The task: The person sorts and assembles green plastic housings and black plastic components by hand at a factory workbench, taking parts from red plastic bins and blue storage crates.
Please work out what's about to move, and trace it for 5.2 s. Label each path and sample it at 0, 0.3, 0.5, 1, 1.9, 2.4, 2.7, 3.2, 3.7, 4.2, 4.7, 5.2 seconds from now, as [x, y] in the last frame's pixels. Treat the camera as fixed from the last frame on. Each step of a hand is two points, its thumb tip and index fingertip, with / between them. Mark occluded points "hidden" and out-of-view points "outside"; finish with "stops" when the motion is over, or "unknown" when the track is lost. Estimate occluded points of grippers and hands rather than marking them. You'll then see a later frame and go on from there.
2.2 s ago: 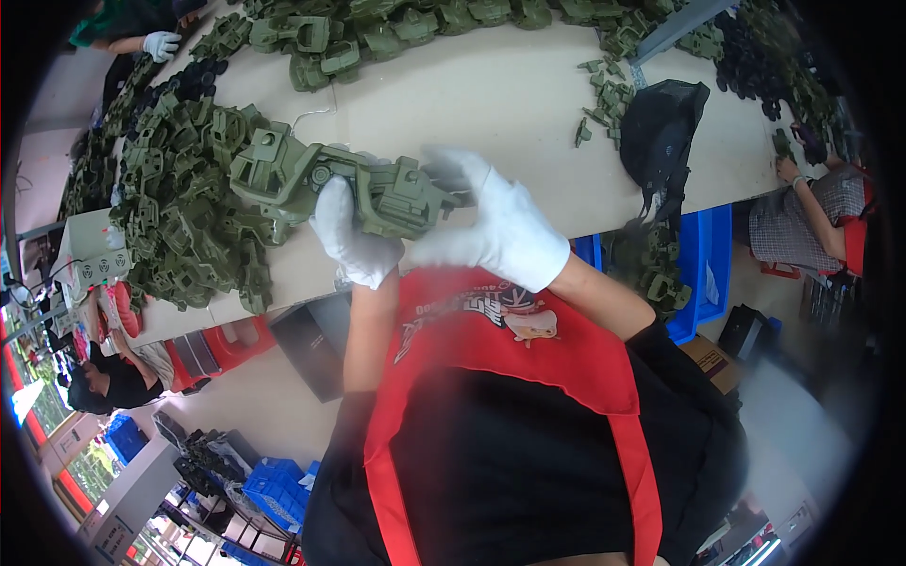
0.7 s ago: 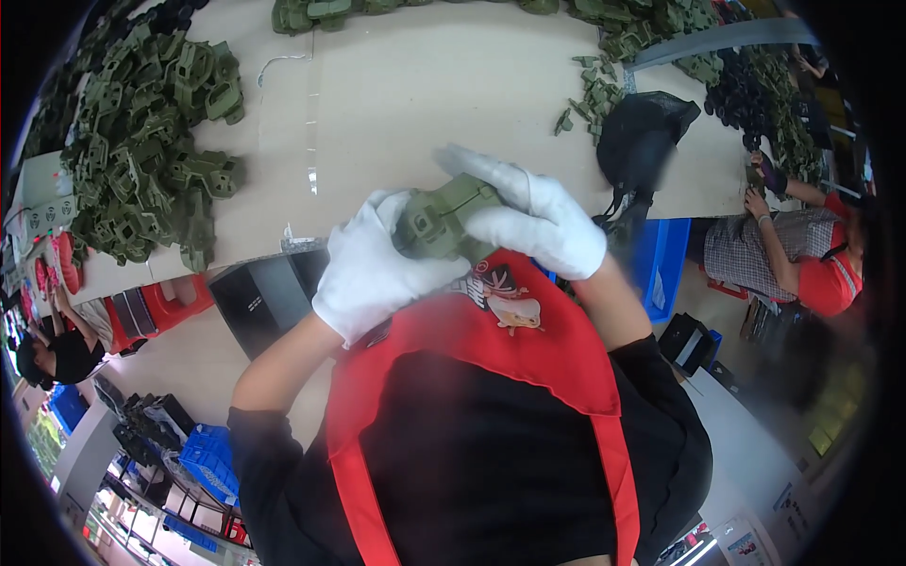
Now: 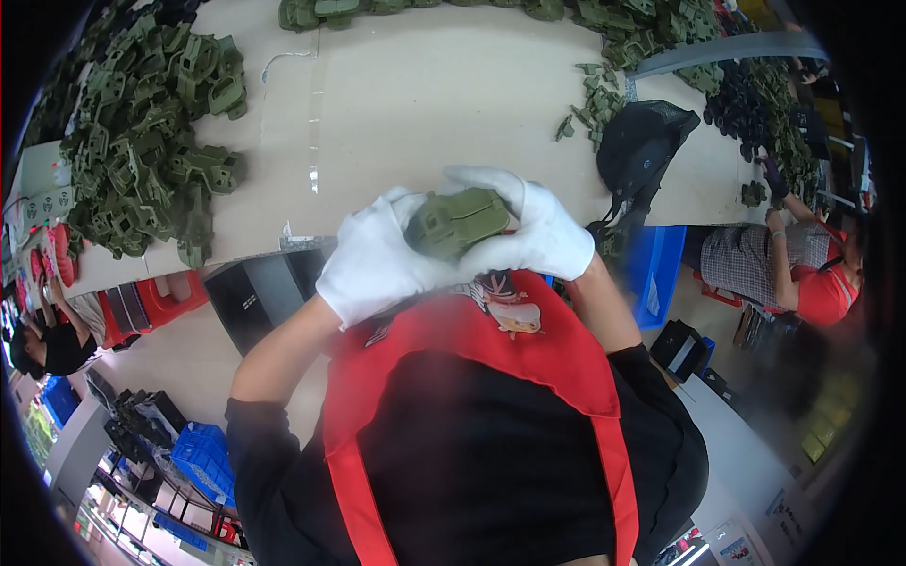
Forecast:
green plastic toy vehicle body: [456, 224] [425, 245] [421, 236] [438, 221] [411, 230] [389, 160] [340, 114] [316, 154] outside outside hidden hidden
green plastic housing half: hidden hidden hidden hidden hidden hidden hidden hidden hidden [101, 66] [208, 37] [338, 175]
green plastic housing half: hidden hidden hidden hidden hidden hidden hidden hidden hidden hidden [138, 35] [338, 162]
left hand: [466, 262]/[436, 209] [464, 240]/[448, 221] [446, 228]/[420, 194] [412, 249]/[397, 182] [429, 254]/[411, 199] [390, 162]/[347, 108] [374, 189]/[341, 141] [310, 199]/[310, 166] outside [119, 77]/[108, 59] [200, 45]/[191, 29] [338, 209]/[372, 122]
right hand: [468, 244]/[455, 183] [460, 222]/[451, 190] [470, 199]/[459, 173] [478, 201]/[471, 175] [428, 248]/[416, 205] [372, 176]/[377, 158] [379, 75]/[381, 35] [326, 107]/[329, 98] [402, 137]/[408, 137] [397, 154]/[408, 149] [227, 124]/[268, 47] [406, 151]/[391, 114]

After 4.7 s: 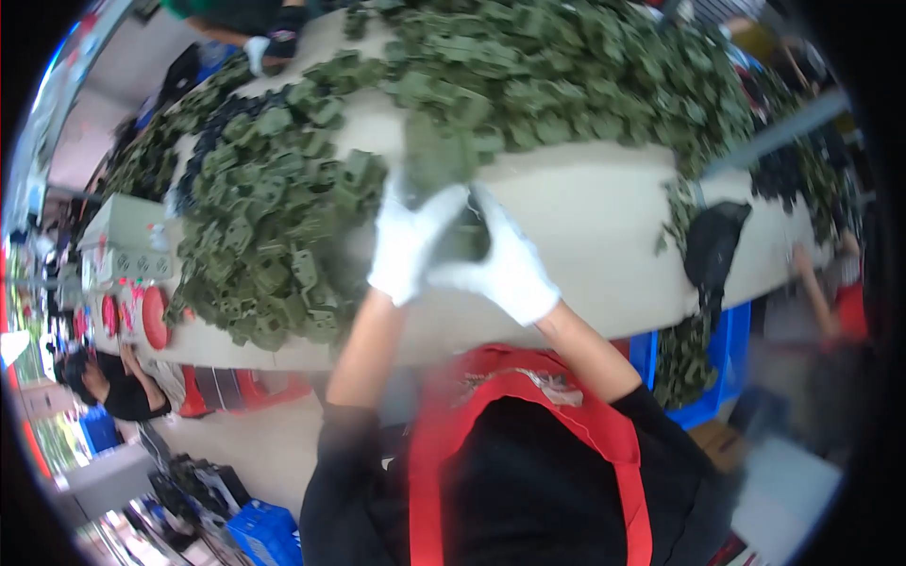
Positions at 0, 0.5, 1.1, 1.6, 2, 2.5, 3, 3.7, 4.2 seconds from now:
green plastic housing half: [432, 177] [541, 310] [604, 282] [548, 277] [568, 291] [579, 275] [590, 285] [592, 278] [567, 284]
green plastic housing half: [447, 177] [648, 323] [685, 282] [667, 285] [684, 256] stops
small green plastic insert: [661, 242] [661, 242] [661, 242] [661, 242] [660, 247] [619, 254] [620, 261] [623, 249] hidden
left hand: [440, 187]/[398, 158] [550, 336]/[555, 267] [596, 303]/[574, 265] [560, 314]/[551, 273] [551, 276]/[567, 276] [593, 282]/[575, 241] [615, 294]/[596, 259] [610, 290]/[596, 259] [576, 291]/[576, 284]
right hand: [457, 262]/[482, 199] [591, 293]/[569, 262] [601, 276]/[619, 241] [587, 315]/[579, 289] [619, 257]/[632, 253] [613, 271]/[614, 258] [618, 261]/[620, 257] [612, 256]/[614, 257] [653, 241]/[654, 236]

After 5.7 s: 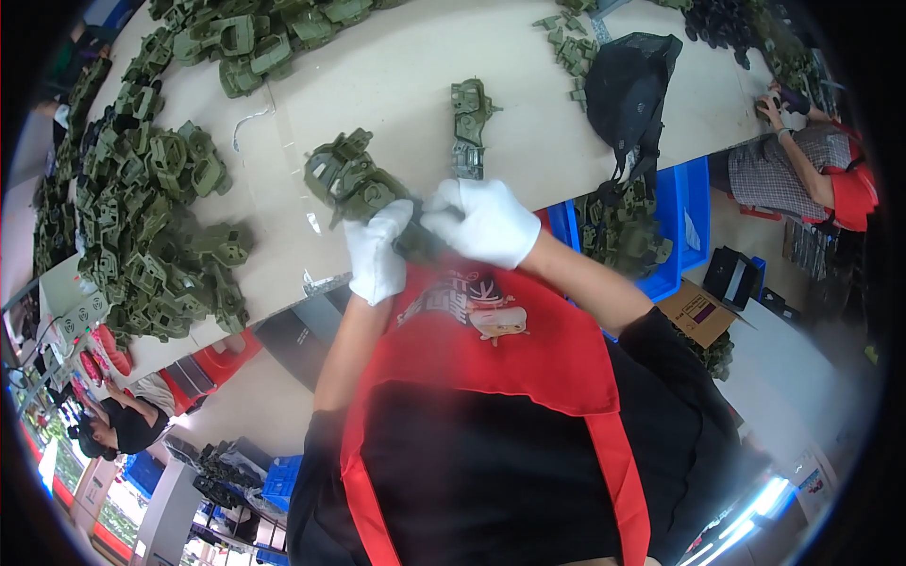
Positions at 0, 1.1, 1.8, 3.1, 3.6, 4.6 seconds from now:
green plastic housing half: [371, 195] [355, 188] [331, 176] [429, 241] [424, 223] [416, 259]
green plastic housing half: [469, 127] [409, 170] [345, 165] [436, 229] [411, 213] [401, 258]
left hand: [394, 205]/[393, 193] [304, 203]/[366, 154] [349, 170]/[347, 132] [452, 262]/[426, 219] [393, 249]/[358, 211] [405, 261]/[377, 218]
right hand: [435, 214]/[435, 207] [421, 139]/[411, 117] [391, 159]/[382, 123] [448, 242]/[419, 198] [488, 181]/[477, 151] [404, 251]/[383, 208]

